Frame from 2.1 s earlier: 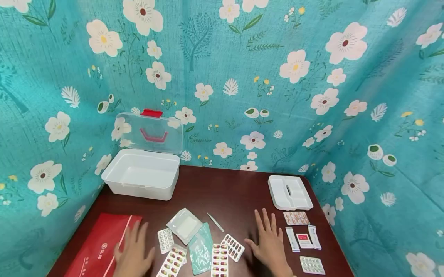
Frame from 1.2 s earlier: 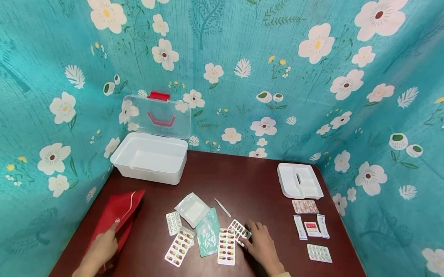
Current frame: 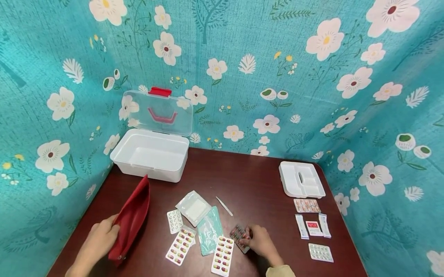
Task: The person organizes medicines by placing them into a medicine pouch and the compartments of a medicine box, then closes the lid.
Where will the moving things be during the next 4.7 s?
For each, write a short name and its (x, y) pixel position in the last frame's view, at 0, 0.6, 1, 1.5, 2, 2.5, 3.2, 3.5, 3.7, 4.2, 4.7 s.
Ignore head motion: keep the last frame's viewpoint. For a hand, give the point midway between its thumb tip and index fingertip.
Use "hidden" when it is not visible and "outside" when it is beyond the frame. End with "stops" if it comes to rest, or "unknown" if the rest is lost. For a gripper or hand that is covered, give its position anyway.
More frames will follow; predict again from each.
red zippered medicine pouch: (131, 219) (130, 220) (131, 220) (133, 219) (136, 218) (136, 219) (137, 220) (137, 219) (137, 219) (138, 219) (141, 218)
small blister pack of dark red capsules: (240, 238) (229, 223) (224, 219) (216, 215) (205, 210) (194, 203) (172, 201) (164, 203) (160, 204) (151, 205) (146, 216)
left hand: (122, 219) (121, 219) (123, 219) (124, 217) (126, 215) (128, 215) (129, 214) (128, 215) (130, 214) stops
right hand: (247, 240) (235, 221) (231, 218) (224, 215) (212, 209) (201, 202) (180, 200) (172, 202) (168, 202) (158, 202) (158, 204)

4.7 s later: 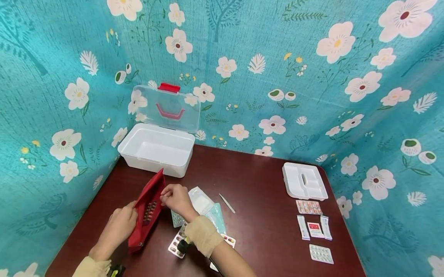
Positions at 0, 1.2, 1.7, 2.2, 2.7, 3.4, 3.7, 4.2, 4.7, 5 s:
red zippered medicine pouch: (147, 210) (148, 208) (147, 206) (150, 203) (151, 203) stops
blister pack of red-and-yellow capsules: (225, 248) (225, 248) (226, 254) (230, 245) (235, 233) (217, 219) (206, 212) (195, 209) (187, 202) (180, 199)
left hand: (139, 206) (140, 205) (139, 203) (142, 200) (143, 200) (144, 201) (143, 201) (147, 201) stops
right hand: (164, 197) (224, 230) (230, 246) (230, 245) (232, 230) (222, 216) (212, 210) (202, 204) (193, 199) (188, 196)

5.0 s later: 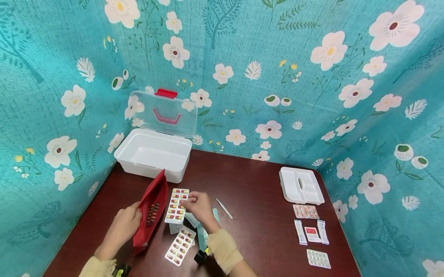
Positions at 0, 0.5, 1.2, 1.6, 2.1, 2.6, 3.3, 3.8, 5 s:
blister pack of red-and-yellow capsules: (177, 205) (173, 204) (168, 202) (165, 203) (165, 204) (164, 204) (162, 206) (158, 213) (158, 213)
white gauze packet: (192, 217) (192, 217) (192, 217) (192, 217) (192, 217) (192, 217) (192, 217) (192, 217) (188, 208)
right hand: (185, 202) (180, 199) (175, 198) (174, 198) (173, 198) (170, 197) (168, 198) (170, 198) (200, 204)

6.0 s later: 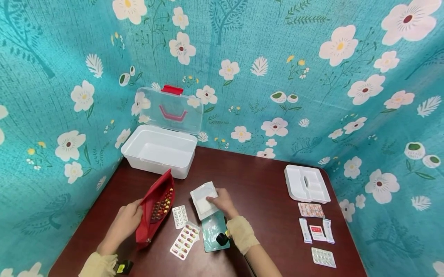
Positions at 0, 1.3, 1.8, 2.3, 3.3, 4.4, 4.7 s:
white gauze packet: (205, 200) (185, 190) (177, 190) (171, 190) (162, 197) stops
right hand: (211, 198) (192, 187) (184, 188) (177, 189) (170, 191) (230, 213) (229, 223)

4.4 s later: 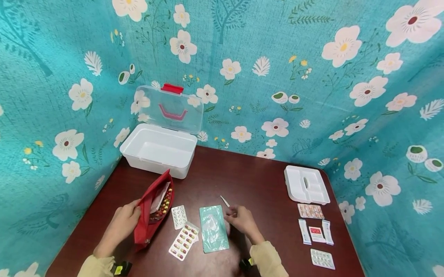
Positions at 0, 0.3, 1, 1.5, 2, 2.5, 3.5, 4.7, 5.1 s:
flat teal packet: (214, 229) (213, 230) (213, 231) (216, 232) (223, 230) (220, 219) (195, 205) (168, 203) (162, 206)
right hand: (230, 214) (228, 224) (220, 223) (220, 224) (224, 220) (223, 215) (201, 201) (176, 199) (168, 200)

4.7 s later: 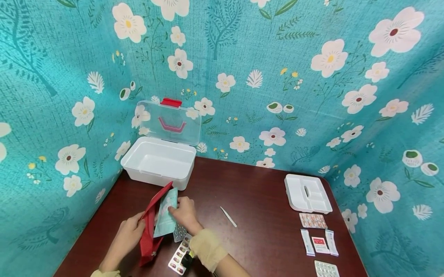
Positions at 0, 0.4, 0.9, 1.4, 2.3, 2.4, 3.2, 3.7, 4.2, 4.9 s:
blister pack of red-and-yellow capsules: (181, 257) (181, 257) (181, 257) (181, 257) (181, 256) (181, 257) (183, 255) (185, 253) (195, 227) (187, 210)
right hand: (174, 209) (166, 210) (175, 209) (184, 214) (183, 247) (184, 248) (193, 248) (194, 253) (202, 229) (193, 210)

